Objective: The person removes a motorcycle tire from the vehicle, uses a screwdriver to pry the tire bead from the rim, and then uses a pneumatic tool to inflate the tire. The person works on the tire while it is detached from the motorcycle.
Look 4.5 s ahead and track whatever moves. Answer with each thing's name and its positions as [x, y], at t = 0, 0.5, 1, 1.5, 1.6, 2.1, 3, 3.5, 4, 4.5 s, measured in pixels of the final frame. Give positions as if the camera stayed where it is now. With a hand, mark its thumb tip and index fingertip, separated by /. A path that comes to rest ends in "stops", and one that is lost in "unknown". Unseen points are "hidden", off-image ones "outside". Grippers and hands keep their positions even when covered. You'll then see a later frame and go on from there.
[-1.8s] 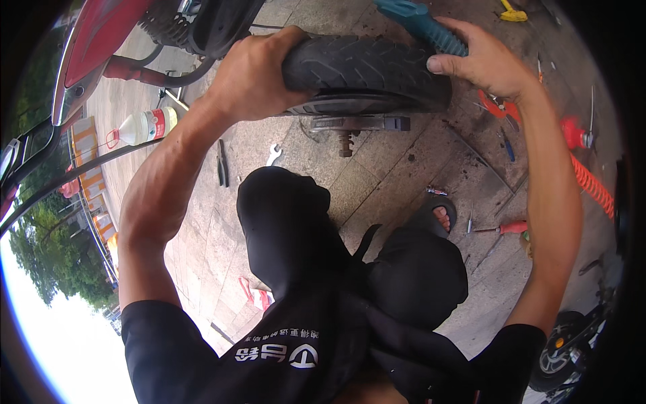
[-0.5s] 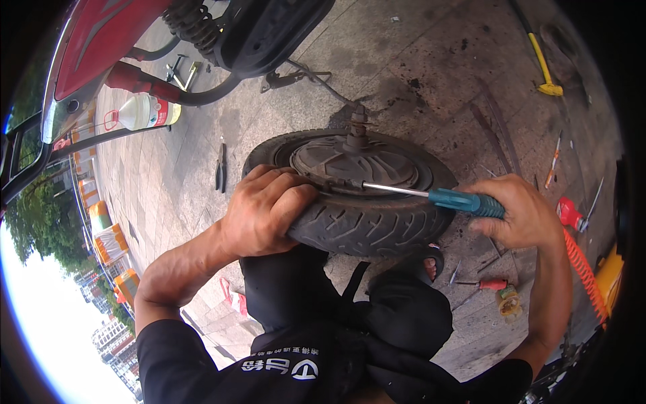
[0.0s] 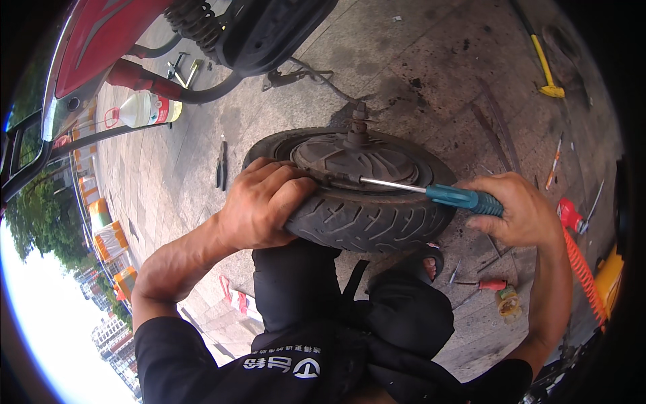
scooter wheel with black tire: [350, 187] [347, 189] [345, 190] [342, 191] [343, 191] [341, 190] [356, 185] [359, 185] [366, 191] [365, 198]
teal air blow gun: [454, 197] [447, 198] [442, 202] [442, 197] [442, 196] [439, 196] [567, 271] [530, 274] stops
left hand: [304, 215]/[313, 182] [297, 217]/[308, 183] [293, 216]/[303, 188] [294, 216]/[306, 184] [295, 216]/[306, 184] [292, 216]/[304, 182] [276, 209]/[281, 168] [284, 236]/[281, 162] [282, 265]/[294, 178] [309, 171]/[315, 154]
right hand: [469, 232]/[462, 192] [461, 233]/[457, 194] [461, 233]/[455, 190] [463, 231]/[456, 192] [462, 228]/[455, 190] [458, 230]/[454, 190] [556, 287]/[569, 279] [522, 282]/[533, 279] [495, 184]/[499, 175] [488, 185]/[492, 176]

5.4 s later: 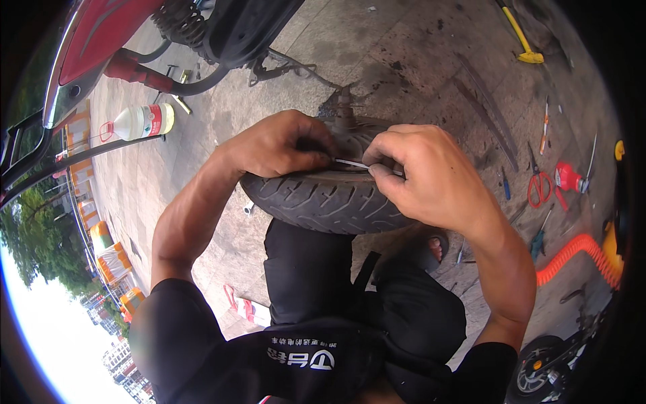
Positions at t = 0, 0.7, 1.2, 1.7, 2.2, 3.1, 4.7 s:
scooter wheel with black tire: [338, 182] [332, 184] [334, 183] [333, 183] [332, 182] [331, 185] [361, 116]
thin gray rod: [352, 164] [346, 152] [328, 151] [337, 148] [330, 146] [324, 148] hidden
left hand: [320, 163]/[332, 157] [324, 161]/[333, 153] [323, 157]/[333, 151] [322, 156]/[330, 148] [322, 156]/[329, 147] [322, 156]/[330, 148] [336, 91]/[345, 36]
right hand: [382, 170]/[382, 164] [351, 153]/[352, 143] [353, 149]/[355, 141] [343, 151]/[346, 143] [342, 148]/[347, 143] [343, 147]/[347, 141] [394, 33]/[388, 29]

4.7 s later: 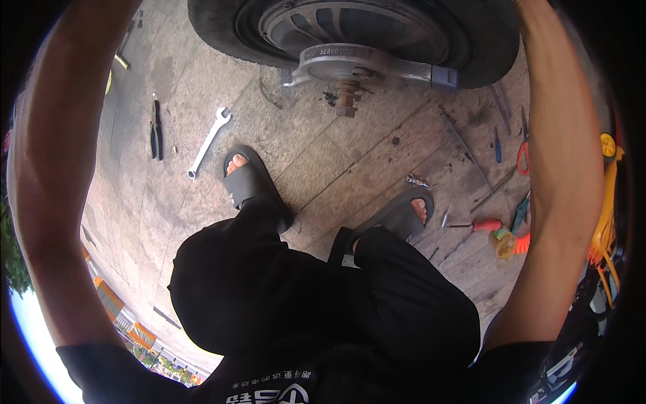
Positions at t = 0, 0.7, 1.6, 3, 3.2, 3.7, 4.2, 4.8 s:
scooter wheel with black tire: [353, 35] [358, 27] outside outside outside [417, 63] [382, 114] [391, 114]
thin gray rod: hidden hidden hidden hidden hidden [482, 6] [452, 181] [450, 185]
left hand: outside outside outside outside outside [306, 92]/[337, 6] [281, 206]/[323, 87] [327, 81]/[328, 69]
right hand: outside outside outside outside outside [488, 20]/[486, 18] [450, 182]/[455, 179] [483, 140]/[494, 135]

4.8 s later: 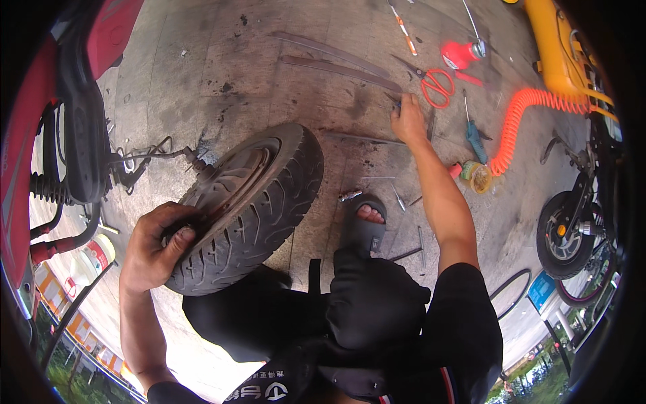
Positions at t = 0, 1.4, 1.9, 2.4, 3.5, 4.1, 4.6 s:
scooter wheel with black tire: [242, 207] [195, 248] [196, 261] [195, 267] [178, 279] stops
blue-handled valve screwdriver: [398, 103] [218, 163] [215, 181] [209, 201] [195, 215] [202, 205] [212, 172]
small metal valve core: hidden [207, 199] [226, 227] [233, 243] [156, 208] [164, 211] [175, 182]
left hand: [189, 232]/[193, 215] [201, 209]/[208, 202] [225, 246]/[224, 229] [230, 255]/[230, 239] [146, 231]/[161, 204] [160, 232]/[167, 212] [170, 206]/[174, 188]
right hand: [391, 110]/[397, 97] [215, 203]/[204, 189] [231, 233]/[218, 211] [240, 246]/[223, 225] [174, 221]/[158, 209] [183, 214]/[165, 206] [184, 184]/[182, 174]

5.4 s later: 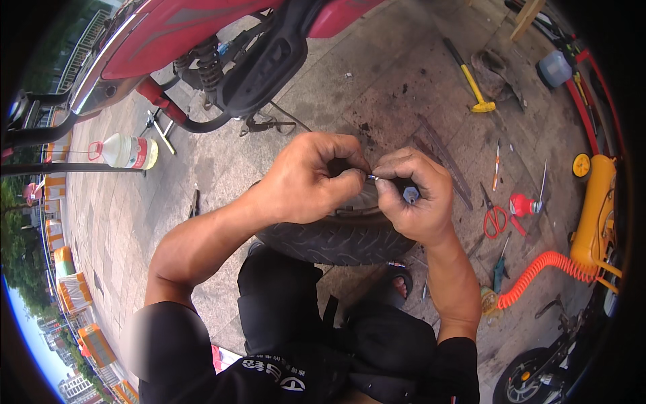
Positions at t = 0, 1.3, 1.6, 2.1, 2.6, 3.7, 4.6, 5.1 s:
blue-handled valve screwdriver: [411, 195] [433, 167] [430, 169] [426, 184] [426, 181] [424, 170] [381, 192] [372, 192]
small metal valve core: [371, 178] [388, 166] [385, 168] [380, 168] [380, 170] [382, 171] [357, 208] [348, 207]
left hand: [352, 181]/[359, 181] [353, 172]/[358, 160] [357, 172]/[367, 158] [367, 169]/[367, 169] [360, 170]/[364, 168] [360, 174]/[362, 164] [339, 210]/[346, 203] [334, 212]/[344, 201]
right hand: [380, 182]/[385, 177] [393, 167]/[392, 170] [391, 170]/[390, 173] [382, 176]/[391, 172] [382, 176]/[387, 172] [389, 169]/[389, 177] [363, 207]/[365, 195] [355, 213]/[356, 201]

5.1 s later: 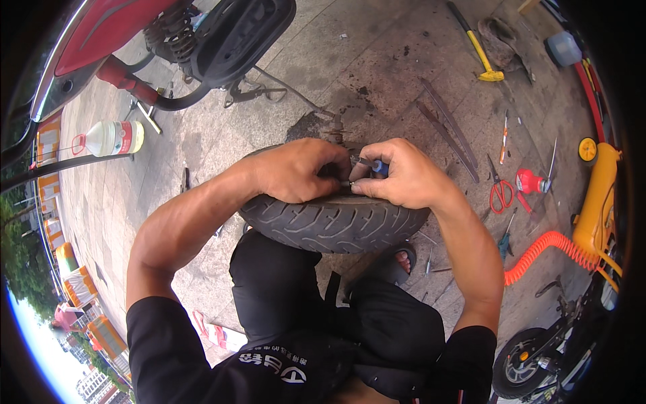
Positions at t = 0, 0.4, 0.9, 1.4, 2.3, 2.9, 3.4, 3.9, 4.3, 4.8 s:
scooter wheel with black tire: [335, 205] [334, 203] [332, 204] [333, 202] [330, 197] stops
blue-handled valve screwdriver: [376, 166] [392, 156] [385, 181] [383, 179] [366, 177] [382, 173] [385, 167] [388, 174] [388, 175] [378, 174]
left hand: [333, 188]/[343, 175] [334, 188]/[344, 178] [335, 187]/[344, 180] [337, 186]/[345, 178] [335, 183]/[343, 177] [335, 184]/[342, 177] [343, 184]/[349, 176] [345, 183]/[351, 177] [344, 184]/[351, 178] [321, 183]/[329, 178]
right hand: [357, 189]/[358, 176] [379, 169]/[377, 148] [392, 190]/[379, 173] [388, 183]/[378, 164] [394, 187]/[380, 175] [390, 178]/[397, 161] [397, 171]/[405, 157] [395, 175]/[404, 166] [396, 178]/[406, 169] [381, 178]/[393, 172]

